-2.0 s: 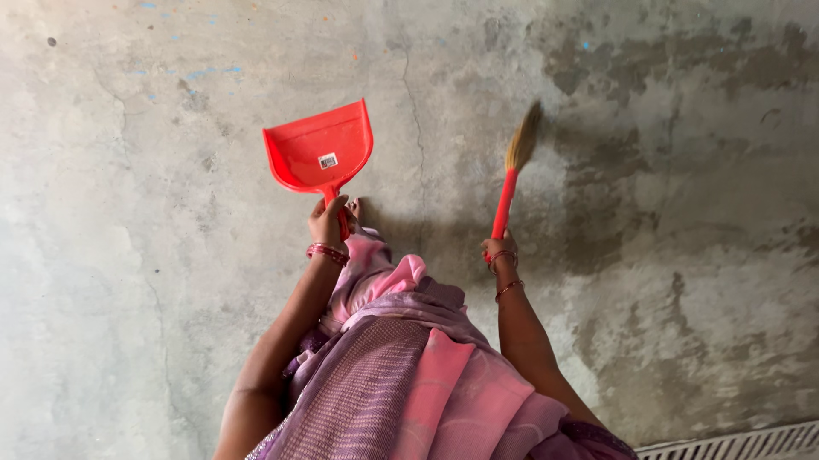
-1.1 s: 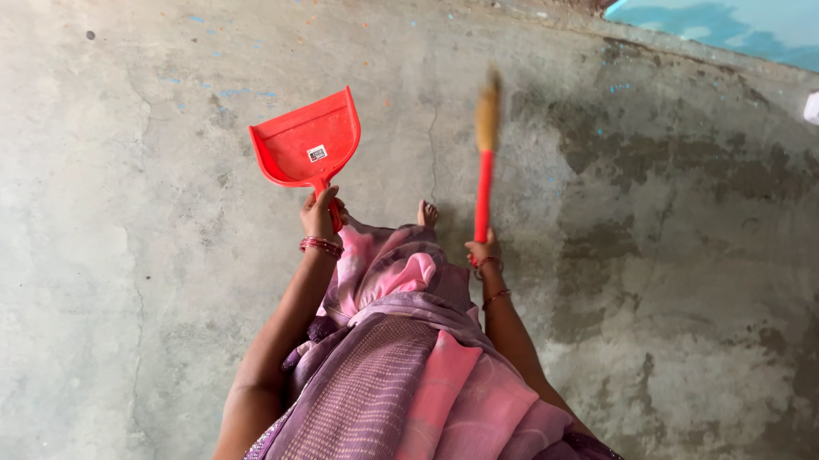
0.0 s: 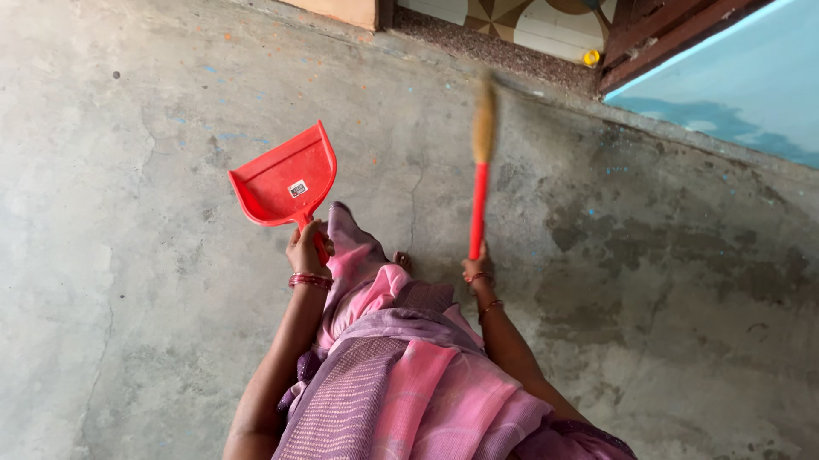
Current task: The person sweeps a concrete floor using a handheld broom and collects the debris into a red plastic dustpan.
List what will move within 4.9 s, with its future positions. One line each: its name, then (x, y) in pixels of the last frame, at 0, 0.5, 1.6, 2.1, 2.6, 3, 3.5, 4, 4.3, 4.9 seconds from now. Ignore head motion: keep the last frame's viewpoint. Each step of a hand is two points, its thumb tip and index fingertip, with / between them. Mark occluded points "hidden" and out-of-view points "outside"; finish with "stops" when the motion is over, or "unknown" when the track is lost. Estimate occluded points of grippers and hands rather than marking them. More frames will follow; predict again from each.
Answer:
red plastic dustpan: (289, 181) (228, 133) (184, 190) (163, 191) (131, 188) (126, 124) (189, 187) (194, 143) (209, 79) (240, 95)
grass broom with red handle: (482, 171) (451, 148) (317, 144) (209, 99) (244, 40) (167, 42) (183, 46) (131, 100) (189, 131) (266, 164)
left hand: (315, 221)/(317, 224) (265, 172)/(266, 176) (225, 209)/(230, 210) (205, 206)/(210, 205) (177, 190)/(180, 191) (174, 130)/(181, 133) (233, 169)/(235, 175) (245, 126)/(245, 132) (253, 69)/(253, 70) (296, 108)/(305, 96)
right hand: (464, 259)/(482, 233) (440, 208)/(447, 191) (359, 197)/(352, 179) (312, 155)/(300, 118) (299, 91)/(295, 72) (280, 52)/(252, 29) (261, 63)/(243, 48) (234, 83)/(209, 76) (247, 56)/(262, 76) (287, 58)/(298, 67)

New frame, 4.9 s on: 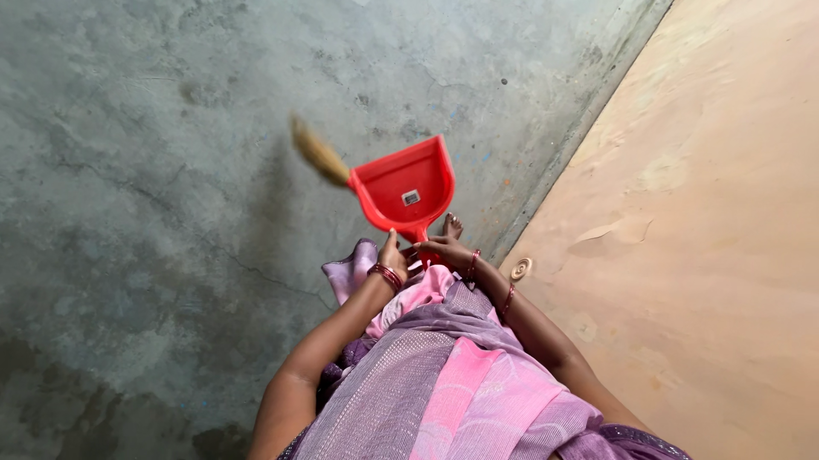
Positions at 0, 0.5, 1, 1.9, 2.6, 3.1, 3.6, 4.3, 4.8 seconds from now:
red plastic dustpan: (406, 189) (506, 177) (540, 98) (641, 40) outside outside outside outside outside
grass broom with red handle: (351, 181) (444, 179) (472, 85) (536, 58) (467, 18) (542, 8) outside outside outside
left hand: (390, 229)/(402, 239) (476, 187)/(486, 207) (513, 148)/(523, 148) (589, 104)/(587, 113) (531, 93)/(508, 87) (578, 52)/(573, 54) (553, 30)/(532, 27) outside outside
right hand: (421, 243)/(416, 248) (504, 200)/(496, 217) (539, 152)/(528, 159) (638, 72)/(622, 91) outside/(631, 5) outside outside outside outside

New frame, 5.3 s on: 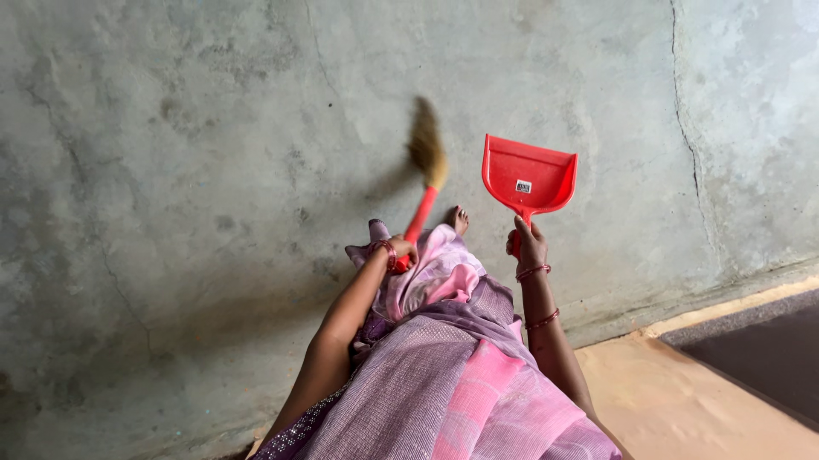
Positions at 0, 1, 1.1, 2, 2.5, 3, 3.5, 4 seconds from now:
red plastic dustpan: (527, 179) (624, 122) (627, 114) (617, 16) outside outside outside outside
grass broom with red handle: (430, 193) (457, 103) (489, 97) outside outside outside outside outside
left hand: (422, 257)/(420, 253) (465, 164)/(462, 166) (479, 157)/(474, 153) (426, 65)/(423, 67) (466, 33)/(468, 13) outside outside outside
right hand: (519, 219)/(516, 221) (604, 157)/(600, 165) (602, 150)/(601, 157) (587, 59)/(590, 61) outside outside outside outside

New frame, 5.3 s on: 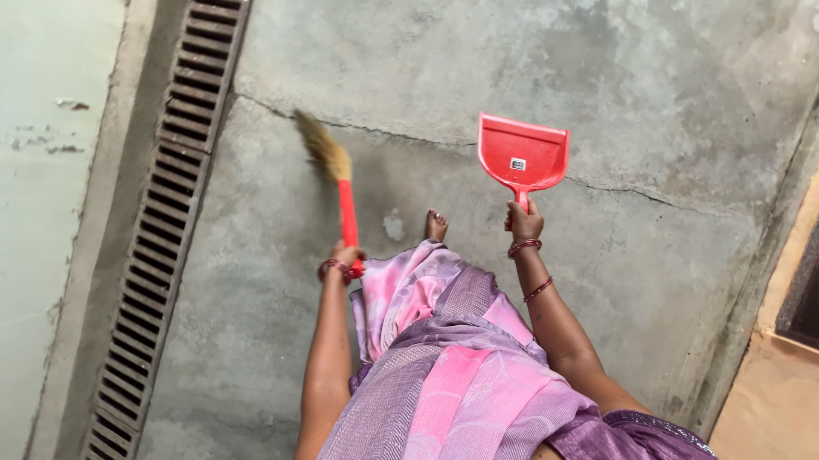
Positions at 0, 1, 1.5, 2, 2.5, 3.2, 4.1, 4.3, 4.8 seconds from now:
red plastic dustpan: (522, 156) (636, 164) (569, 258) (597, 330) (545, 422) (545, 428) (644, 429) (656, 426) outside
grass broom with red handle: (344, 187) (521, 171) (479, 99) (570, 179) (506, 248) (581, 293) (670, 165) (676, 229) (636, 295)
left hand: (364, 255)/(355, 243) (440, 165)/(451, 168) (412, 93)/(418, 96) (467, 157)/(492, 157) (447, 220)/(442, 225) (503, 247)/(516, 249) (591, 197)/(600, 185) (584, 224)/(597, 213) (589, 276)/(592, 275)
right hand: (511, 201)/(513, 199) (588, 186)/(592, 189) (520, 251)/(523, 256) (542, 308)/(543, 312) (505, 386)/(507, 393) (509, 389)/(508, 393) (596, 388)/(595, 396) (611, 388)/(610, 394) (617, 426)/(615, 433)

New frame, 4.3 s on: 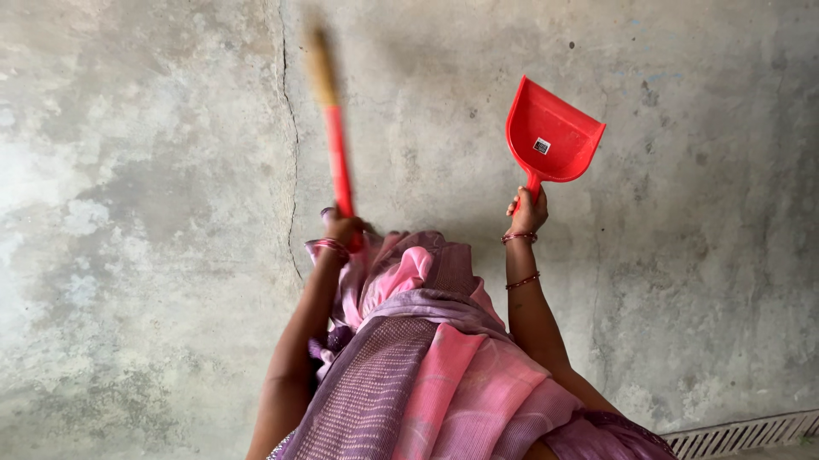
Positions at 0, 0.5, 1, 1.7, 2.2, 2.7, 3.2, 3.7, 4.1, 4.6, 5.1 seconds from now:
red plastic dustpan: (550, 137) (588, 116) (573, 11) outside outside outside outside outside outside outside outside
grass broom with red handle: (334, 121) (414, 135) (279, 54) (418, 30) outside outside (175, 61) outside outside outside outside
left hand: (361, 220)/(344, 203) (410, 193)/(407, 186) (353, 131)/(331, 123) (412, 89)/(404, 81) (279, 11)/(259, 12) (304, 64)/(281, 55) (238, 110)/(228, 113) (223, 36)/(198, 36) outside outside outside
right hand: (523, 187)/(528, 180) (556, 163)/(563, 157) (549, 71)/(553, 62) (546, 22)/(549, 23) outside outside outside outside outside outside outside

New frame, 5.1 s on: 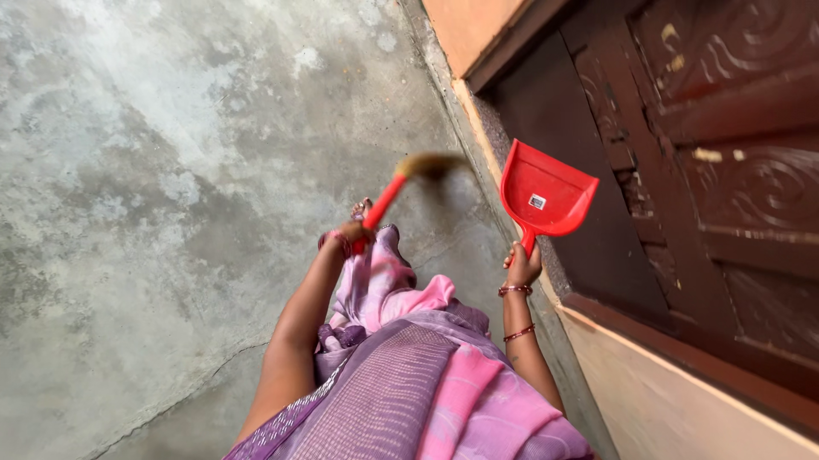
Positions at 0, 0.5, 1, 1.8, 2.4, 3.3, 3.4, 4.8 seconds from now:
red plastic dustpan: (545, 193) (494, 109) (431, 16) outside outside outside outside outside
grass broom with red handle: (398, 183) (269, 55) (317, 119) (281, 192) (313, 22) (235, 84) (219, 33) outside
left hand: (376, 236)/(374, 232) (310, 141)/(296, 125) (329, 182)/(324, 173) (350, 149)/(339, 170) (366, 47)/(364, 50) (286, 49)/(284, 60) (281, 34)/(280, 38) outside
right hand: (517, 242)/(520, 238) (476, 173)/(484, 163) (437, 85)/(442, 70) outside outside outside outside outside

